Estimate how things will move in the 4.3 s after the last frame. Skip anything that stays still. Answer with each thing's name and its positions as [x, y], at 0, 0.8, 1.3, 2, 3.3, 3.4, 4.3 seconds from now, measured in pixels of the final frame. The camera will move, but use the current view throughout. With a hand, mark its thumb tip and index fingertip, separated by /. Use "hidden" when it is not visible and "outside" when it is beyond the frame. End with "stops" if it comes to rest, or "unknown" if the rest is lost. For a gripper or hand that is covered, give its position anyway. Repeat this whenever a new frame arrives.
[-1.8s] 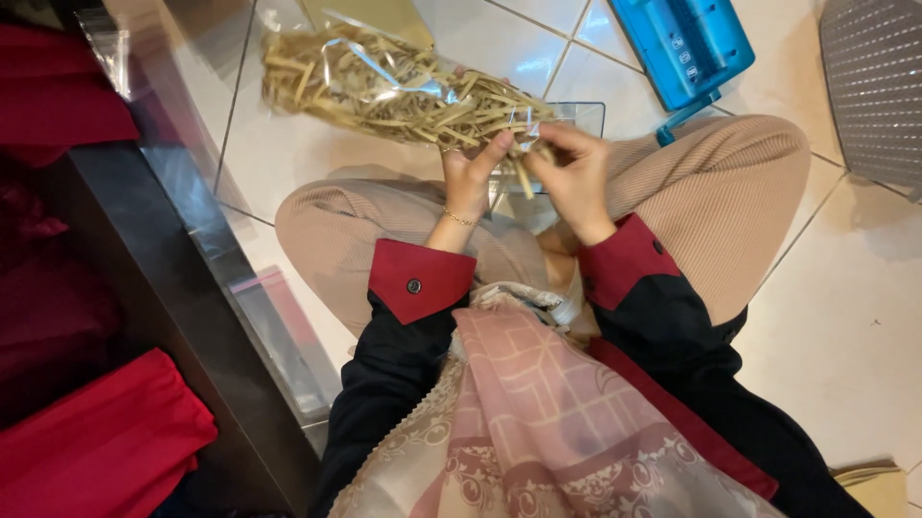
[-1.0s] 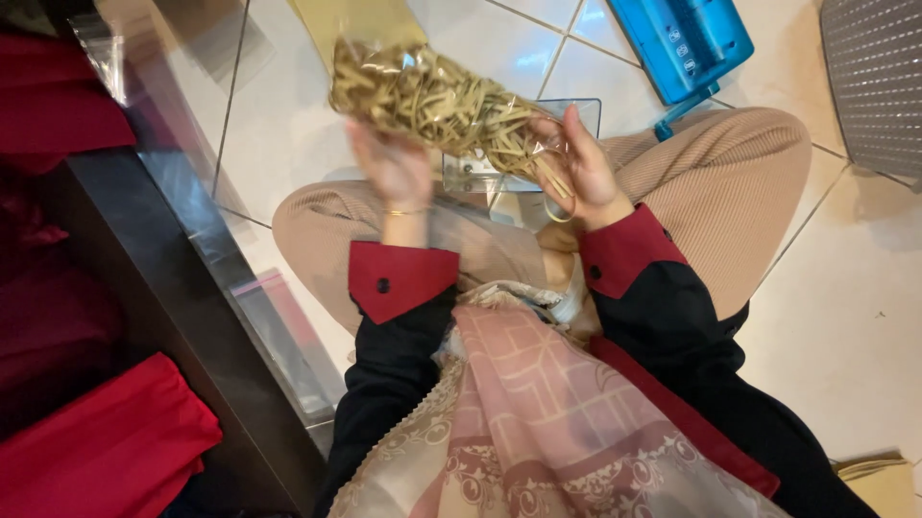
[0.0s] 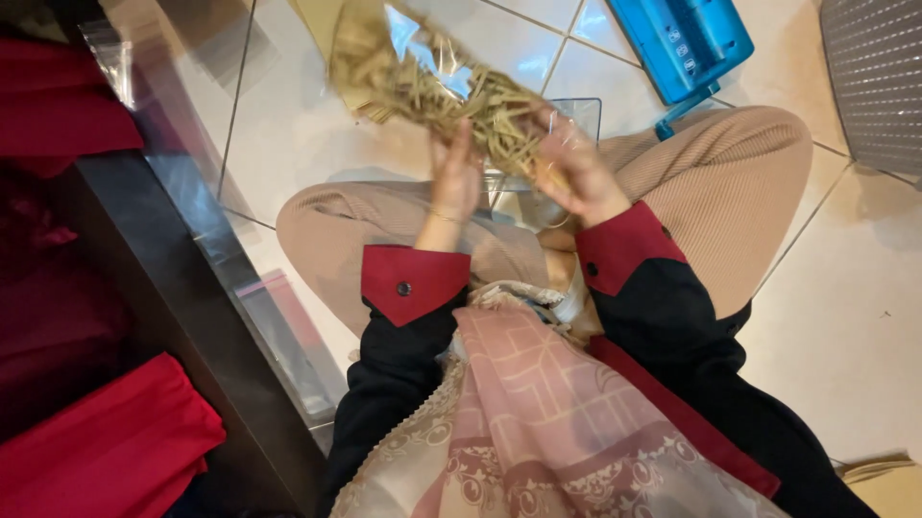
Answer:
clear bag of shredded brown paper: [439, 86] [401, 99] [418, 65] [402, 68] [397, 79] [394, 84] [414, 116]
left hand: [422, 117]/[420, 82] [379, 109]/[387, 87] [482, 125]/[451, 88] [448, 109]/[427, 81] [473, 115]/[456, 88] [460, 112]/[444, 85] [434, 108]/[426, 95]
right hand: [554, 125]/[512, 91] [488, 171]/[512, 127] [520, 156]/[506, 126] [473, 187]/[506, 127] [517, 147]/[509, 102] [538, 123]/[531, 102] [543, 207]/[543, 210]

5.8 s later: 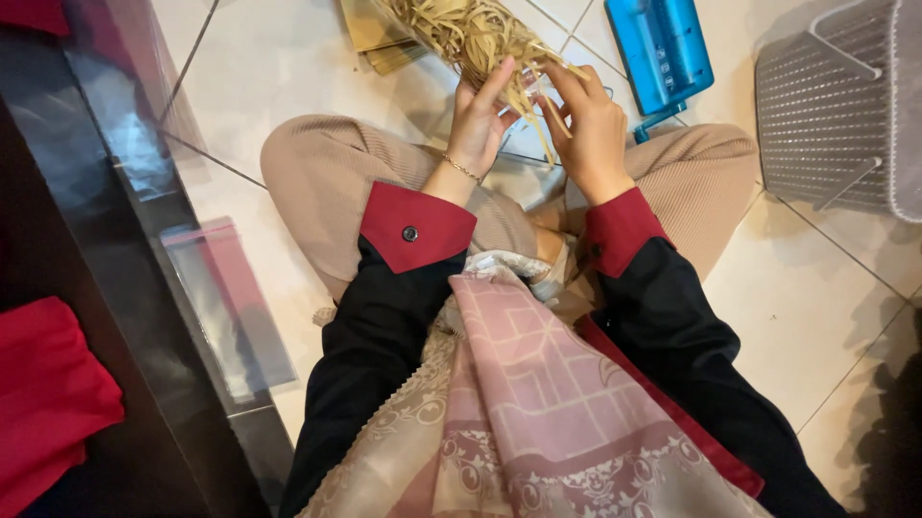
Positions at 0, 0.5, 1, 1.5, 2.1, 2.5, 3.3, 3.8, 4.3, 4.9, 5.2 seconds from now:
clear bag of shredded brown paper: [468, 32] [470, 37] [467, 28] [467, 31] [469, 33] [466, 36] [455, 54] [380, 52] [495, 73] [514, 109] [500, 109]
clear plastic shredder bin: [530, 132] [530, 132] [530, 132] [530, 132] [530, 132] [530, 132] [530, 132] [534, 118] [919, 186] [855, 175] [875, 176]
left hand: [511, 65]/[514, 54] [504, 60]/[515, 53] [508, 64]/[504, 43] [503, 60]/[512, 54] [511, 70]/[504, 51] [524, 83]/[514, 53] [512, 76]/[520, 64] [424, 44]/[434, 31] [481, 86]/[502, 71] [515, 119]/[543, 113] [512, 116]/[529, 108]
right hand: [546, 96]/[543, 77] [552, 94]/[550, 96] [523, 119]/[530, 99] [520, 147]/[518, 135] [554, 122]/[610, 87] [564, 98]/[569, 92] [547, 83]/[535, 52] [571, 136]/[611, 104] outside [804, 215]/[895, 111] [829, 238]/outside

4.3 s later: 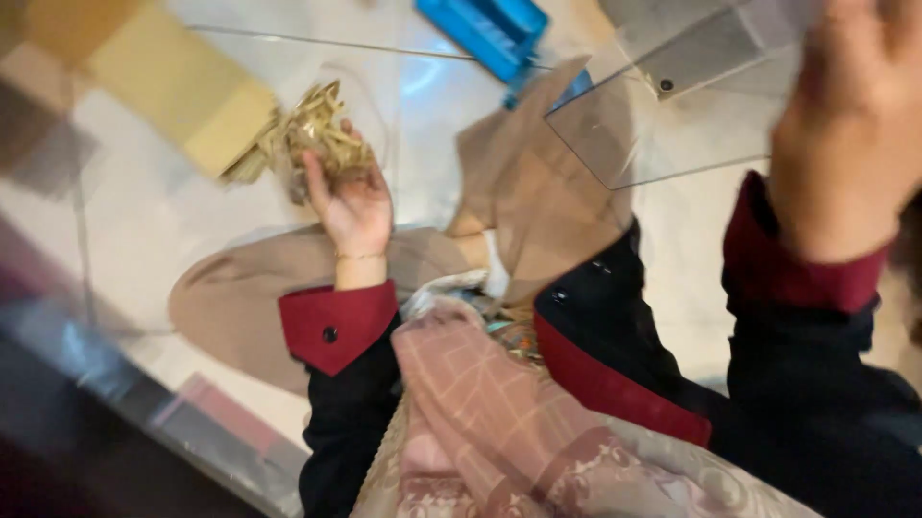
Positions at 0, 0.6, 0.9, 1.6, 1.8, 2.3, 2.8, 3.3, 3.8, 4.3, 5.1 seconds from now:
clear bag of shredded brown paper: [320, 138] [362, 155] [348, 163] [342, 166] [333, 165] [334, 249] [337, 294] [188, 343] outside [95, 20] outside
clear plastic shredder bin: [684, 94] [633, 104] [607, 131] [391, 256] [440, 246] [375, 57] [350, 53] [350, 53] [350, 53] [378, 59] [370, 41]
blue hand-crank paper shredder top: [484, 29] [484, 29] [484, 29] [484, 29] [484, 29] [484, 29] [475, 2] outside stops
left hand: [311, 159]/[328, 130] [367, 165]/[392, 142] [360, 165]/[376, 146] [355, 164]/[371, 170] [337, 173]/[364, 148] [318, 277]/[344, 234] [333, 328]/[359, 274] [183, 400]/[239, 269] outside/[2, 452] [35, 77]/outside outside
right hand: [828, 22]/outside [639, 139]/[662, 1] [653, 165]/[736, 52] [501, 302]/[533, 301] [508, 262]/[569, 294] [450, 38]/[455, 9] outside [740, 130]/[752, 8] [292, 22]/outside [427, 103]/[360, 21] outside

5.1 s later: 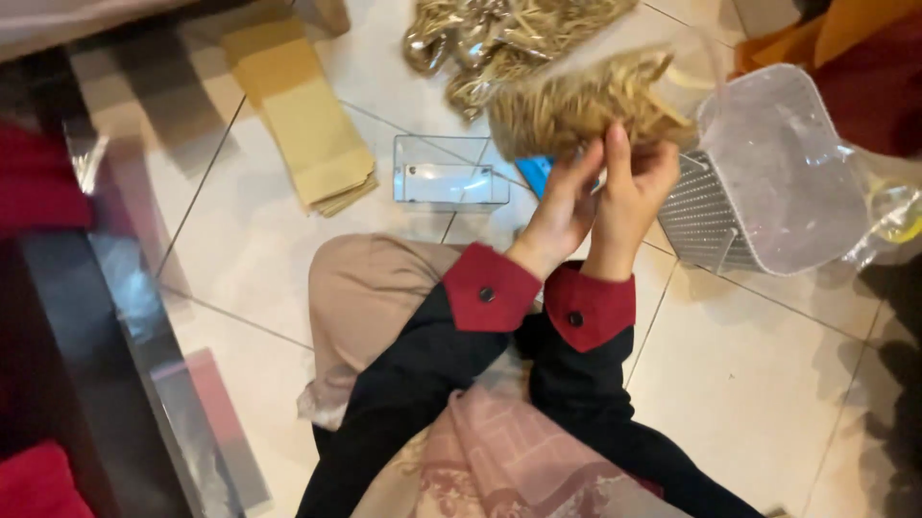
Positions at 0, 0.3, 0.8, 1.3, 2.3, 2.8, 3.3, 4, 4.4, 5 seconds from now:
clear bag of shredded brown paper: [591, 107] [640, 162] [573, 145] [595, 146] [600, 170] [589, 186] [595, 178] [569, 194] [566, 189] [566, 196]
left hand: [586, 127]/[599, 117] [572, 231]/[600, 231] [590, 185]/[562, 126] [603, 190]/[574, 125] [597, 182]/[596, 145] [591, 176]/[593, 157] [596, 175]/[597, 154] [603, 182]/[604, 170] [586, 167]/[584, 143] [583, 164]/[576, 153]
right hand: [594, 147]/[643, 111] [652, 161]/[692, 117] [644, 151]/[671, 128] [646, 138]/[662, 113] [628, 154]/[610, 174] [650, 157]/[653, 160] [609, 163]/[632, 131] [593, 200]/[607, 178] [578, 181]/[581, 184] [591, 179]/[601, 173]

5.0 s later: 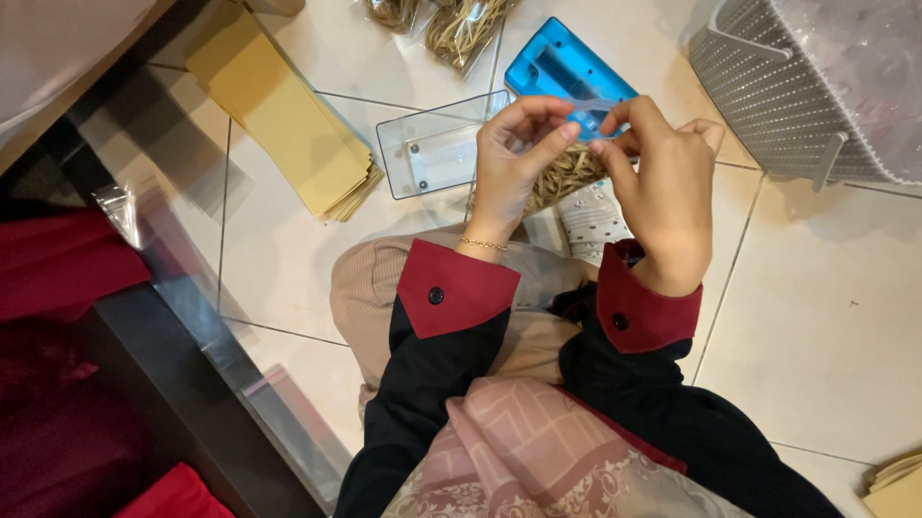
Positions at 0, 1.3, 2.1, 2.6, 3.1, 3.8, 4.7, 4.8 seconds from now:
clear bag of shredded brown paper: [565, 173] [563, 175] [561, 167] [575, 173] [573, 171] [541, 159] [530, 163] [532, 161]
left hand: [578, 128]/[566, 114] [561, 117]/[567, 101] [549, 121]/[557, 111] [572, 134]/[576, 123] [562, 129]/[571, 118] [503, 109]/[506, 101] [482, 102]/[484, 90] [485, 102]/[487, 93]
right hand: [597, 139]/[608, 130] [578, 103]/[585, 110] [739, 75]/[722, 84] [594, 100]/[589, 115] [582, 111]/[584, 106] [810, 46]/[800, 57] outside outside

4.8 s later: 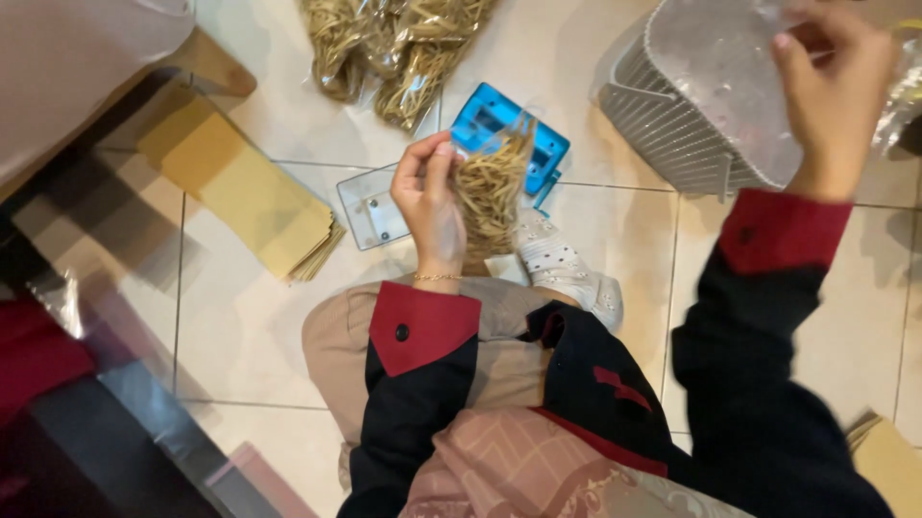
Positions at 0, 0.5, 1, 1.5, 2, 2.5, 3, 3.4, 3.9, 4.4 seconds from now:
clear bag of shredded brown paper: [490, 193] [506, 200] [507, 204] [511, 182] [519, 167] [526, 170] [537, 204] [541, 207] [529, 199] [512, 200]
left hand: [443, 147]/[443, 139] [455, 145]/[453, 134] [459, 151]/[452, 143] [478, 159]/[471, 152] [515, 179]/[502, 143] [513, 181]/[521, 126] [523, 182]/[549, 144] [576, 267]/[562, 150] [532, 168]/[541, 155] [485, 148]/[504, 141]
right hand: [774, 50]/[766, 13] [538, 132]/[548, 114] [560, 135]/[565, 128] [564, 137]/[574, 106] [549, 142]/[571, 104] [558, 138]/[544, 125] [538, 186]/[530, 176] [555, 179]/[553, 168] [557, 163]/[535, 156] [546, 137]/[578, 138]

